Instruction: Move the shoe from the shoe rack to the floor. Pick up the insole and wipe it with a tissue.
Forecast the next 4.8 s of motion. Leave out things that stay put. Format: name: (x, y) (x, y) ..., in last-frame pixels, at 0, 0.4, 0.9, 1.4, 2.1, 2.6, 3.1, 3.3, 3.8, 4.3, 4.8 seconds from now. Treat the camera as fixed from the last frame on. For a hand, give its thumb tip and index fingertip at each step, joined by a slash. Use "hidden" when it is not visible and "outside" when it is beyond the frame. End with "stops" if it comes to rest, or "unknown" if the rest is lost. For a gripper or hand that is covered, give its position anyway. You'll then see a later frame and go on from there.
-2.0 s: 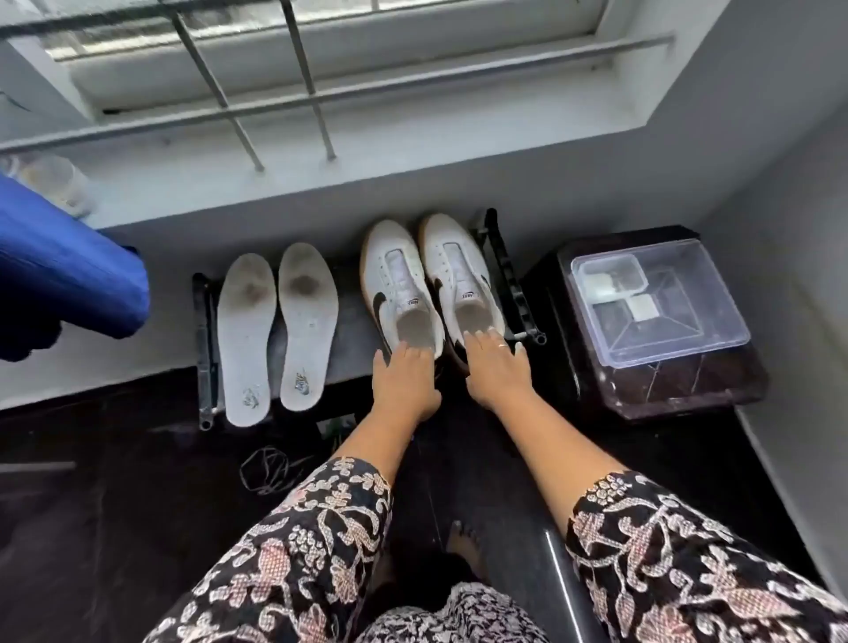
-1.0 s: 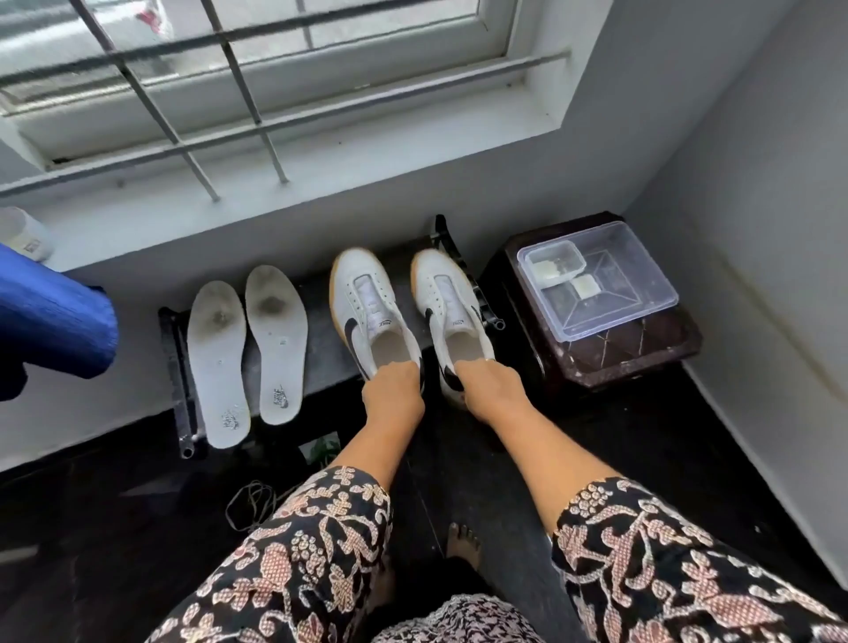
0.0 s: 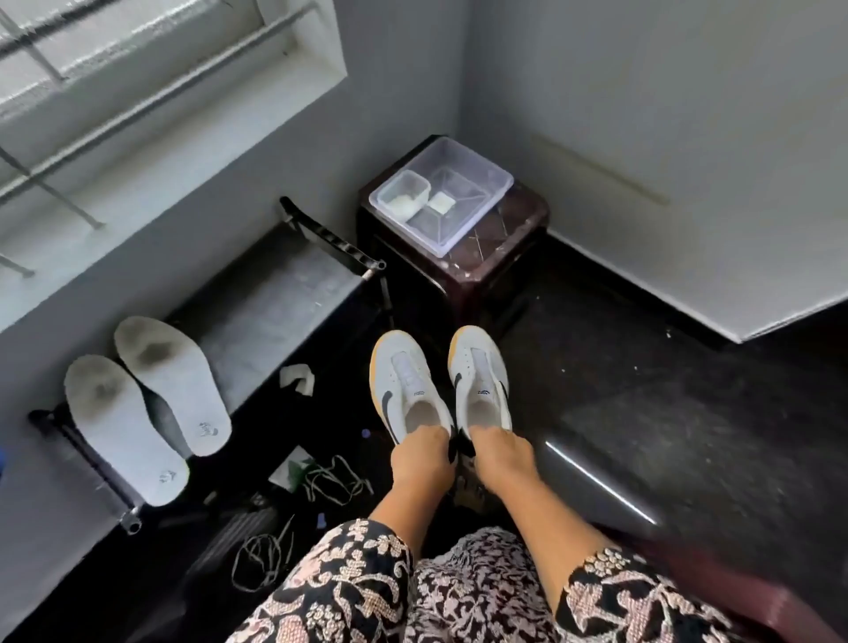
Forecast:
white sneaker with black swoosh: (408, 390) (426, 398) (430, 412) (430, 400) (417, 400) stops
white sneaker with black swoosh: (478, 383) (484, 407) (476, 419) (479, 402) stops
white Nike insole: (179, 384) (179, 384) (179, 384) (179, 384) (179, 384) (179, 384) (179, 384) (179, 384) (192, 374) (223, 344) (244, 336)
left hand: (450, 450)/(442, 450) (452, 449)/(444, 449) (438, 456)/(440, 452) (442, 447)/(444, 442) (418, 439)/(423, 426) (340, 475)/(330, 460) (243, 484)/(234, 468) (196, 473)/(187, 461) (177, 406)/(164, 416) (167, 303)/(224, 311) (191, 299)/(239, 297)
right hand: (481, 449)/(476, 441) (473, 455)/(471, 449) (463, 461)/(462, 453) (466, 449)/(462, 439) (438, 426)/(433, 413) (379, 450)/(368, 435) (244, 437)/(236, 428) (212, 427)/(219, 411) (234, 409)/(228, 398) (279, 362)/(267, 362) (382, 203)/(377, 202)

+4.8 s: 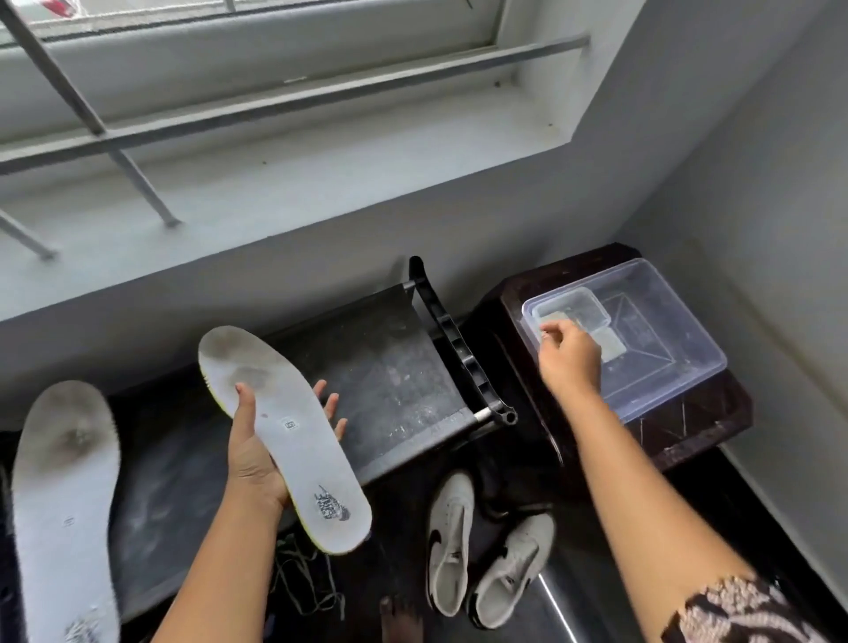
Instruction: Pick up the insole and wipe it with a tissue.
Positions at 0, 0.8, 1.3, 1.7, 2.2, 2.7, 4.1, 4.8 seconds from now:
white Nike insole: (289, 432) (296, 425) (287, 413) (272, 434) (255, 446) (248, 451) (266, 488) (261, 481)
white tissue: (558, 326) (558, 319) (499, 287) (351, 334) (267, 362) (265, 452) (233, 405) (188, 479)
left hand: (245, 381)/(308, 380) (230, 375)/(305, 361) (188, 381)/(293, 349) (181, 397)/(284, 375) (171, 414)/(268, 393) (162, 450)/(254, 422) (178, 490)/(265, 467) (185, 474)/(254, 467)
right hand: (550, 335)/(541, 328) (539, 307)/(556, 346) (510, 286)/(508, 279) (363, 329)/(366, 325) (278, 358)/(281, 347) (278, 419)/(271, 429) (265, 419)/(249, 432) (225, 465)/(184, 472)

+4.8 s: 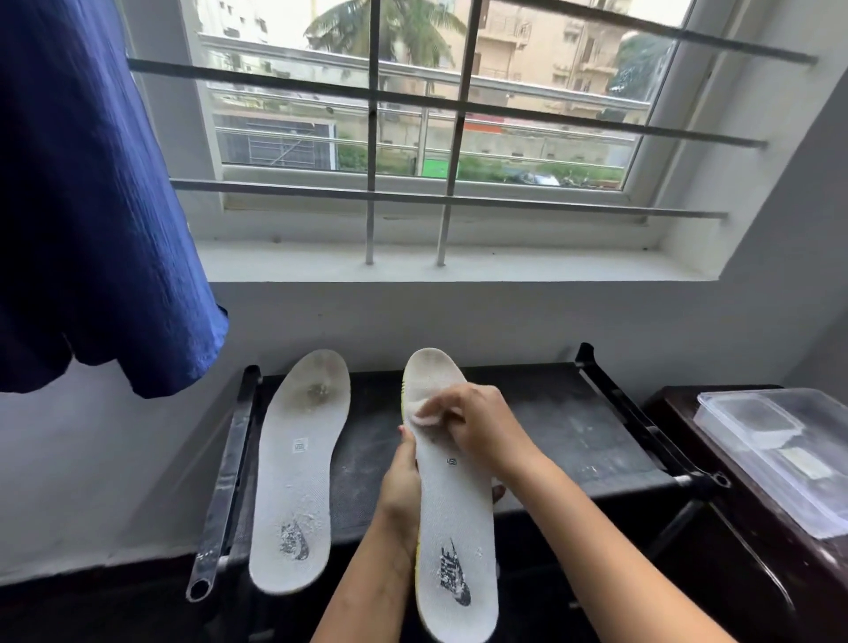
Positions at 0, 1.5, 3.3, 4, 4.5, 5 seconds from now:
white Nike insole: (450, 477) (448, 474) (430, 449) (412, 447) (423, 443) (450, 448)
white tissue: (425, 416) (445, 439) (448, 434) (454, 547) (551, 518) (457, 369)
left hand: (413, 423)/(474, 432) (400, 415)/(461, 413) (414, 429)/(420, 401) (399, 429)/(393, 393) (415, 432)/(402, 393) (429, 411)/(440, 390)
right hand: (452, 419)/(419, 414) (477, 441)/(440, 434) (474, 436)/(434, 427) (433, 568)/(422, 536) (577, 522)/(545, 524) (483, 374)/(452, 364)

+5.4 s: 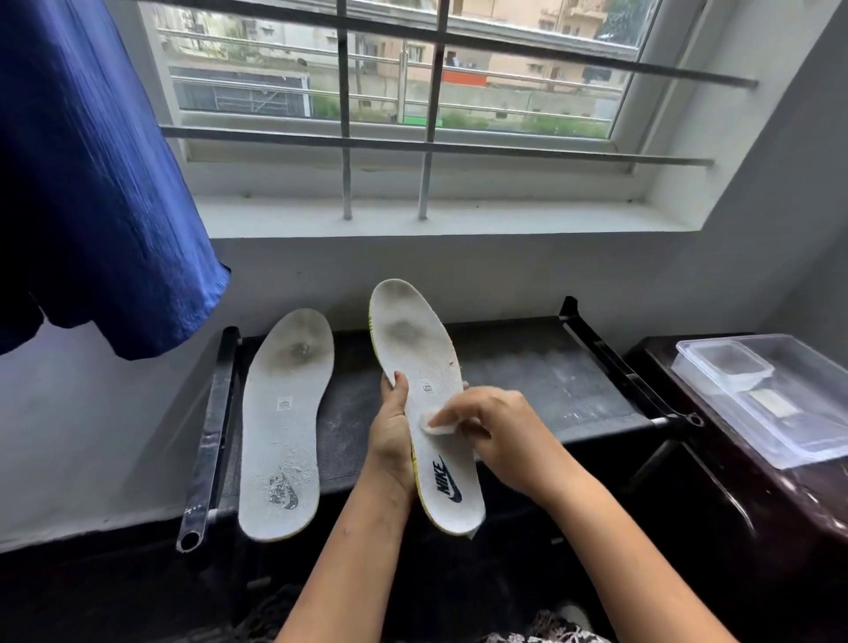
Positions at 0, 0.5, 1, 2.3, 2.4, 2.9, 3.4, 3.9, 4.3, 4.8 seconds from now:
white Nike insole: (429, 400) (426, 399) (433, 398) (445, 421) (445, 424) (437, 429) (432, 422) (409, 419) (427, 413) (398, 409)
white tissue: (437, 424) (514, 452) (445, 372) (394, 296) (382, 313) (426, 419) (410, 350) (442, 487) (436, 386) (448, 500)
left hand: (409, 364)/(418, 362) (399, 369)/(411, 352) (412, 370)/(411, 343) (389, 358)/(460, 364) (370, 360)/(450, 359) (361, 368)/(440, 357) (367, 361)/(451, 355) (337, 368)/(426, 357) (373, 359)/(441, 349) (359, 359)/(425, 367)
right hand: (462, 431)/(431, 424) (544, 444)/(504, 454) (475, 373)/(441, 371) (418, 307)/(391, 294) (412, 324)/(379, 314) (450, 407)/(409, 420) (433, 353)/(402, 346) (474, 488)/(434, 488) (457, 390)/(427, 380) (436, 566)/(428, 498)

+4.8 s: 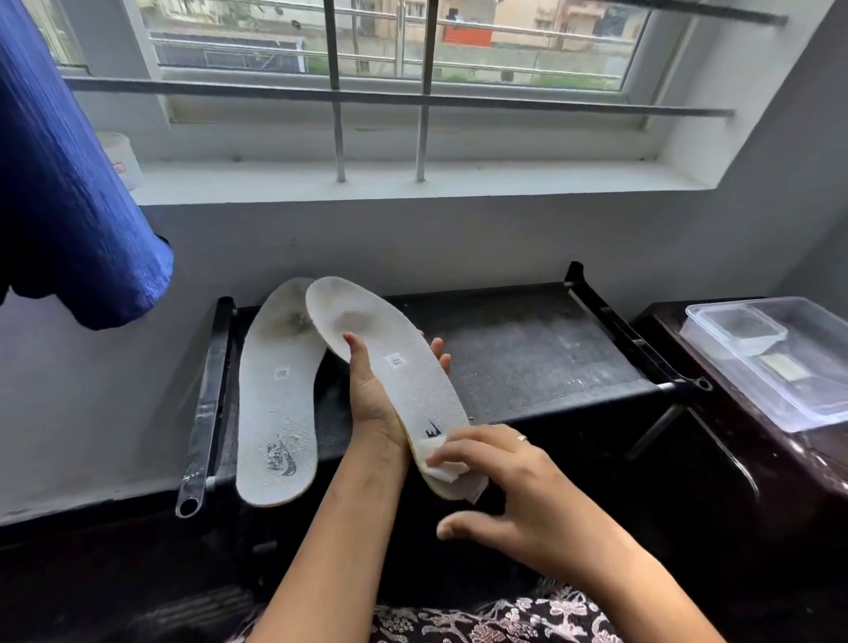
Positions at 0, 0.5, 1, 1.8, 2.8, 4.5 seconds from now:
white Nike insole: (396, 377) (436, 344) (437, 334) (418, 335) (429, 325) (424, 398)
white tissue: (447, 464) (451, 441) (492, 298) (453, 452) (436, 402) (441, 338)
left hand: (355, 325)/(424, 334) (398, 329)/(470, 337) (399, 330)/(466, 336) (388, 328)/(454, 334) (400, 330)/(464, 340) (418, 347)/(439, 346)
right hand: (435, 529)/(427, 462) (461, 460)/(446, 441) (498, 302)/(479, 285) (481, 458)/(434, 453) (459, 417)/(431, 408) (464, 351)/(438, 342)

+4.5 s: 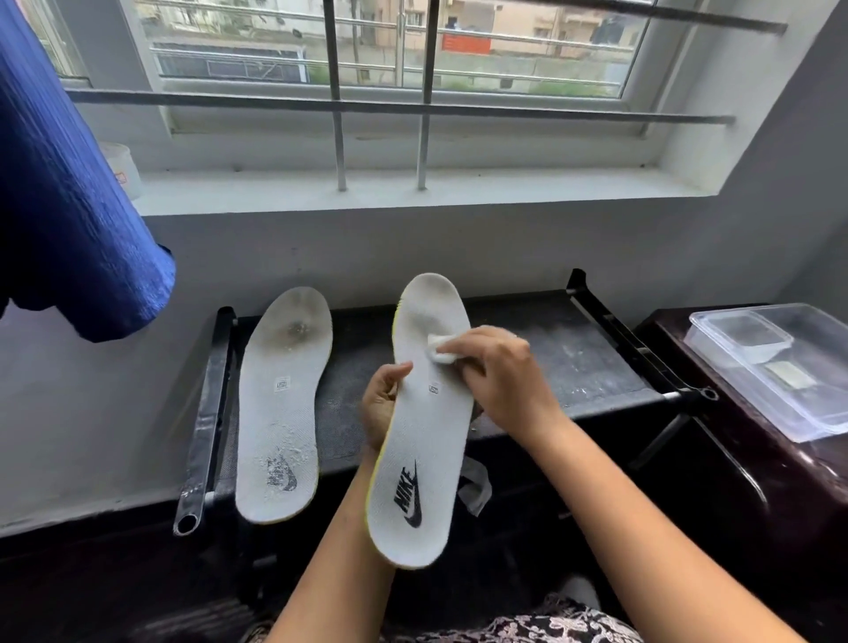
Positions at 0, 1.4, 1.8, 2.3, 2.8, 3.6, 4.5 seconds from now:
white Nike insole: (427, 411) (447, 424) (445, 427) (421, 426) (423, 425) (431, 351) (405, 337)
white tissue: (444, 349) (430, 271) (434, 279) (417, 435) (409, 375) (431, 403) (449, 463)
left hand: (420, 358)/(442, 358) (416, 341)/(475, 336) (412, 335)/(481, 333) (361, 342)/(444, 336) (357, 338)/(432, 330) (381, 333)/(450, 326) (379, 340)/(440, 339)
right hand: (467, 362)/(441, 353) (448, 287)/(426, 271) (462, 293)/(427, 272) (448, 433)/(408, 432) (437, 387)/(403, 377) (431, 448)/(436, 398) (465, 465)/(433, 460)

